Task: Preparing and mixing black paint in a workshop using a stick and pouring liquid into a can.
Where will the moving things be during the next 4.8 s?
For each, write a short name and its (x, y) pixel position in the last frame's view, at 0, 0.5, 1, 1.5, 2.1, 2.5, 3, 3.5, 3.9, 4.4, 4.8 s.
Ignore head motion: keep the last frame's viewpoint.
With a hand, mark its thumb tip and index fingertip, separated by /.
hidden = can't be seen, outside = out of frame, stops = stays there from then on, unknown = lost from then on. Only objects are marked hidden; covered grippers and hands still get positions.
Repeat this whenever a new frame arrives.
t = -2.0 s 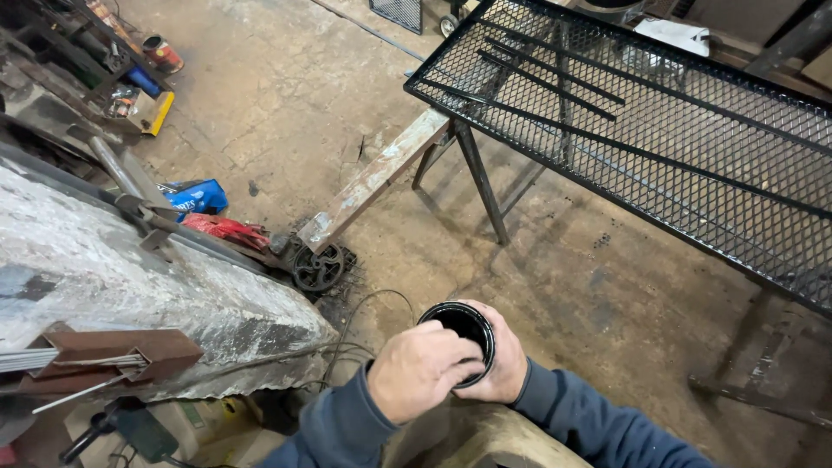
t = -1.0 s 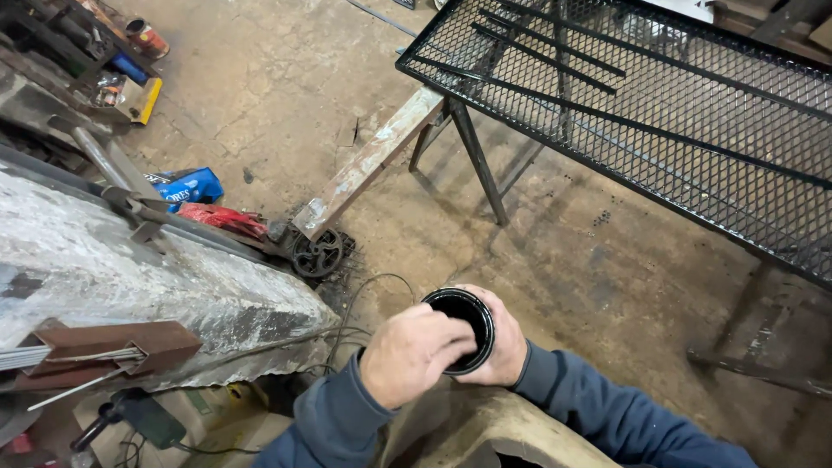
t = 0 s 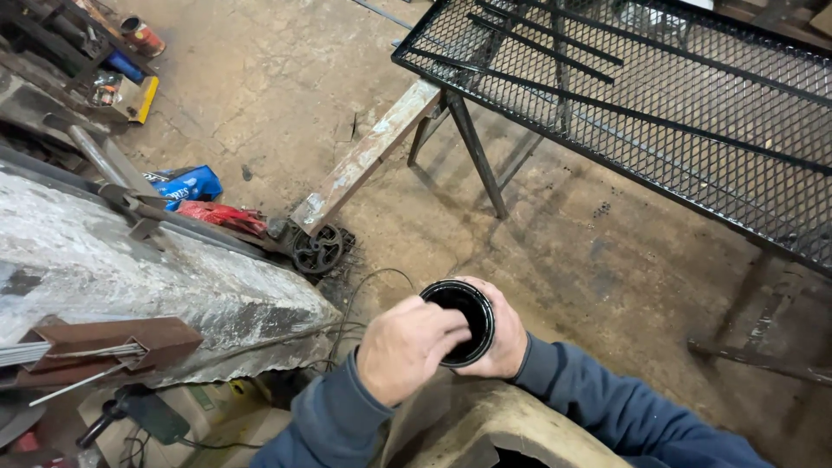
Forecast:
left hand: (461, 340)/(462, 327) (448, 327)/(436, 328) (461, 334)/(461, 321) (454, 333)/(443, 330) (443, 319)/(431, 323) (466, 350)/(461, 342) (451, 321)/(450, 313) (463, 345)/(456, 337) (468, 358)/(467, 349) (445, 312)/(439, 307) (445, 316)/(433, 319)

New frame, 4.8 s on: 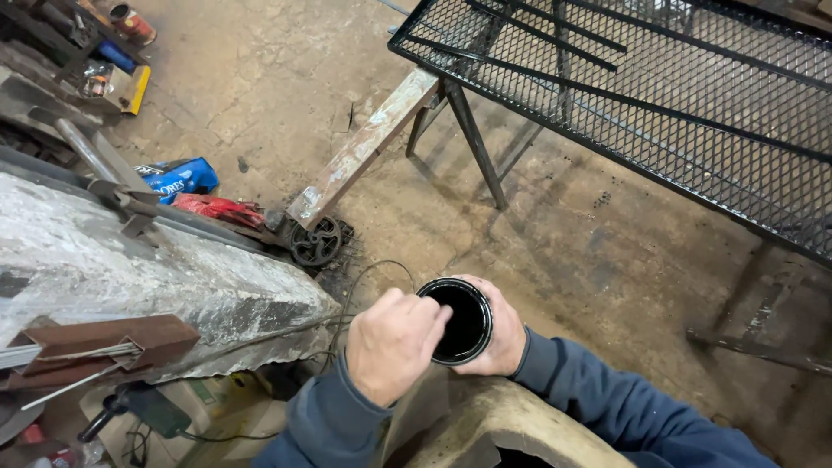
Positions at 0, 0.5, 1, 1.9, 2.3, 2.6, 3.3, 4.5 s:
left hand: (444, 315)/(432, 318) (461, 332)/(461, 317) (444, 321)/(433, 322) (451, 321)/(453, 309) (441, 318)/(431, 317) (445, 315)/(442, 308) (442, 315)/(432, 312) (469, 346)/(472, 335)

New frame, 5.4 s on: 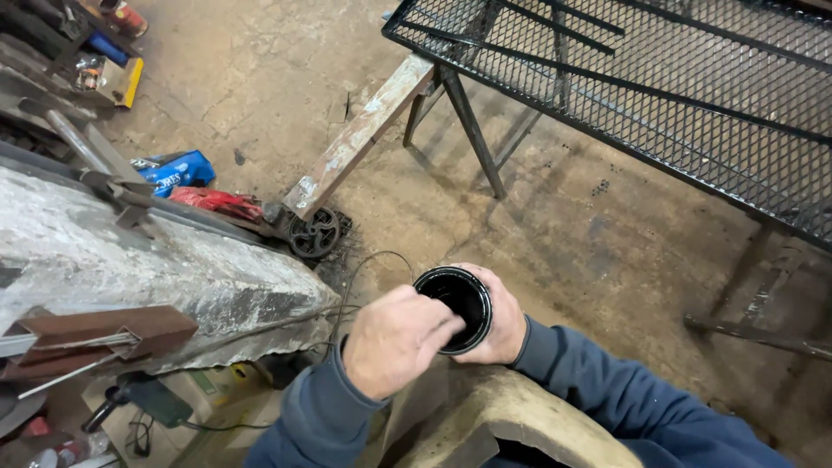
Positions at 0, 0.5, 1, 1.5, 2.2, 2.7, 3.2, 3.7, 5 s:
open can of black paint: (452, 309) (456, 307) (453, 310) (456, 314) (454, 315) (453, 311) (457, 305) (464, 296) (464, 288)
left hand: (457, 327)/(451, 315) (449, 307)/(449, 294) (438, 307)/(432, 302) (455, 316)/(457, 301) (467, 332)/(468, 319) (447, 308)/(439, 305) (468, 337)/(464, 332) (468, 312)/(463, 307) (465, 304)/(464, 295)
right hand: (450, 356)/(462, 266) (445, 352)/(461, 267) (447, 349)/(462, 268) (446, 355)/(464, 271) (452, 360)/(462, 271) (450, 350)/(460, 271) (450, 348)/(462, 268) (453, 336)/(470, 260) (449, 326)/(467, 255)

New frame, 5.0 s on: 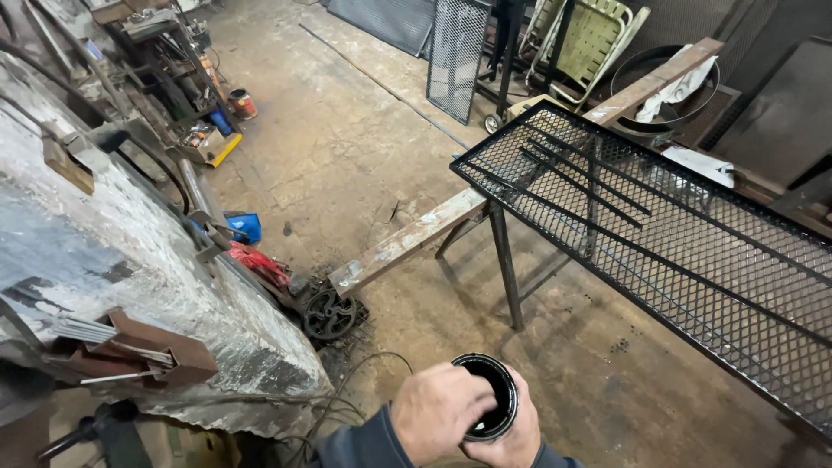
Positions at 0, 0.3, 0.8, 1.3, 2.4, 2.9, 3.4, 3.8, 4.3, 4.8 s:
open can of black paint: (482, 396) (482, 400) (480, 402) (481, 400) (477, 410) (476, 410) (477, 407) (476, 407) (478, 405) (472, 415)
left hand: (490, 405)/(490, 396) (488, 404)/(484, 398) (478, 398)/(466, 397) (488, 419)/(486, 411) (474, 394)/(469, 385) (473, 405)/(469, 399) (487, 435)/(491, 425) (468, 394)/(460, 394) (480, 429)/(482, 419) (485, 426)/(482, 416)
right hand: (460, 433)/(492, 365) (462, 438)/(491, 367) (461, 442)/(488, 368) (464, 435)/(497, 364) (458, 451)/(491, 369) (461, 448)/(496, 368) (463, 448)/(495, 370) (461, 445)/(494, 368) (461, 447)/(494, 369) (455, 455)/(492, 372)

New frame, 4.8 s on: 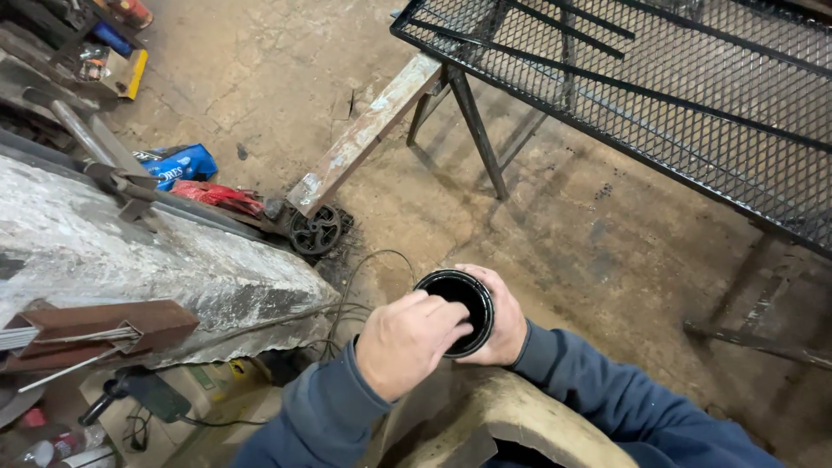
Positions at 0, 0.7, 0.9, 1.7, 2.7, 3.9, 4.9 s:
open can of black paint: (455, 313) (435, 318) (432, 320) (409, 340) outside outside outside
left hand: (465, 331)/(460, 321) (447, 354)/(450, 342) (422, 314)/(417, 307) (400, 364)/(399, 354) outside outside outside
right hand: (445, 351)/(468, 268) (438, 363)/(459, 277) (431, 367)/(458, 281) (405, 384)/(438, 303) outside/(358, 440) outside outside

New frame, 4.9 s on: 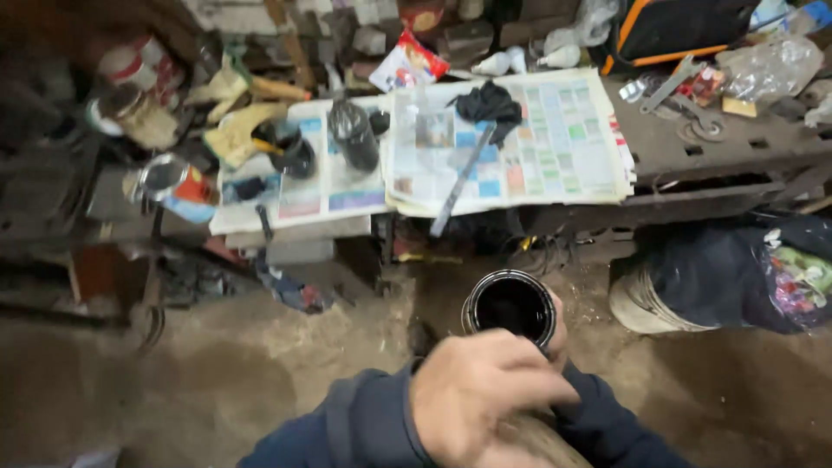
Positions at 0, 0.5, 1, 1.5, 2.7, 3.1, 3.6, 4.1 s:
open can of black paint: (510, 313) (483, 215) (495, 176) (488, 164) (454, 146) (447, 156) stops
paint-coated stirring stick: hidden (503, 227) (516, 186) (511, 174) (471, 159) (461, 172) stops
dark plastic bottle: (354, 134) (354, 134) (354, 134) (354, 130) (359, 144) (354, 127) (381, 111) (377, 93)
small dark bottle cap: (342, 108) (342, 108) (342, 108) (336, 89) (344, 179) hidden hidden hidden
left hand: (547, 466)/(568, 394) (495, 291)/(513, 293) (503, 181)/(508, 165) (341, 97)/(334, 88) (350, 182)/(339, 169) (373, 138)/(338, 105) (384, 121)/(388, 80) (380, 97)/(403, 83)
right hand: (485, 367)/(522, 296) (451, 244)/(472, 205) (474, 208)/(500, 151) (457, 197)/(483, 140) (421, 172)/(466, 126) (419, 181)/(469, 133) (425, 186)/(482, 140) (424, 179)/(476, 135)

